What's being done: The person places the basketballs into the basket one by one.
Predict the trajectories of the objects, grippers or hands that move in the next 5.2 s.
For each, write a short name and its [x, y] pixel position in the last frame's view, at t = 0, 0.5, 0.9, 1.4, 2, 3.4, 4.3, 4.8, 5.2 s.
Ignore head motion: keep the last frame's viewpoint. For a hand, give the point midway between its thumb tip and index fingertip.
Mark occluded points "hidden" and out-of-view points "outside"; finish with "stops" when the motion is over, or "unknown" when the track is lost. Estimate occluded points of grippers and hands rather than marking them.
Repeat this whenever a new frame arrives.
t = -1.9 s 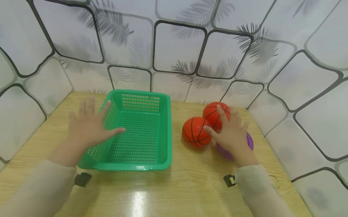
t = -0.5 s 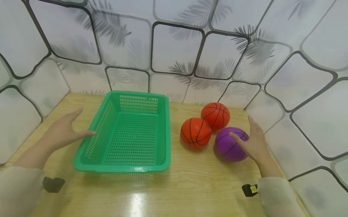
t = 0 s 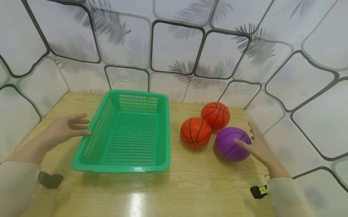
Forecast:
purple basketball: [233, 144] [233, 144] [233, 144] [236, 144] [241, 131] [177, 92] [135, 91] [126, 101] [125, 109]
right hand: [242, 129] [240, 135] [238, 137] [242, 138] [251, 127] [188, 88] [144, 86] [133, 94] [130, 102]

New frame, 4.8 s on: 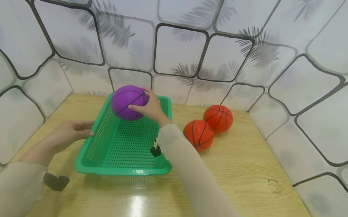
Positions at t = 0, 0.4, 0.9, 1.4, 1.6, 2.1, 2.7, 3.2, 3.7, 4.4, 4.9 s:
purple basketball: [129, 103] [128, 111] [128, 115] stops
right hand: [136, 96] [133, 104] [130, 108] [131, 106] [133, 104] [140, 94] [157, 89] [178, 89] [198, 91] [217, 101] [220, 110]

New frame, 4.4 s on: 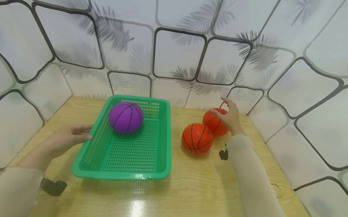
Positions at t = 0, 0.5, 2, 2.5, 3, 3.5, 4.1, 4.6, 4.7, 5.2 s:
orange basketball: [217, 122] [217, 122] [220, 113] [215, 101] [204, 96] [184, 95] [160, 101] [138, 117] [134, 120] [124, 136]
right hand: [216, 104] [219, 113] [224, 109] [219, 99] [208, 94] [191, 93] [168, 98] [146, 113] [142, 116] [129, 131]

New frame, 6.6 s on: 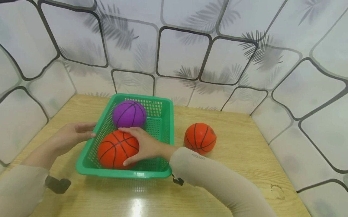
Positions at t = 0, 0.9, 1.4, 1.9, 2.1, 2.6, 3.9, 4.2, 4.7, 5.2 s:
orange basketball: [200, 138] [200, 138] [200, 138] [200, 138] [200, 138] [200, 138] [202, 139] [204, 133] [202, 119] [186, 112]
right hand: [122, 146] [144, 127] [163, 114] [186, 110] [191, 111] [200, 121] [205, 134] [208, 128] [206, 114] [190, 107]

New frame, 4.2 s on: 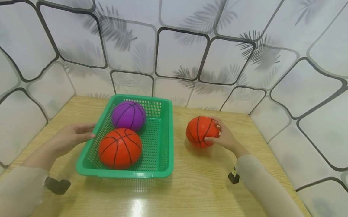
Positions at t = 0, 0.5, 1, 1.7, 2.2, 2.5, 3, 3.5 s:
orange basketball: [202, 132] [200, 118] [184, 112] [161, 116] [154, 121] [153, 122] [151, 125] [151, 128]
right hand: [207, 127] [205, 114] [189, 107] [164, 111] [156, 117] [154, 119] [155, 122] [156, 125]

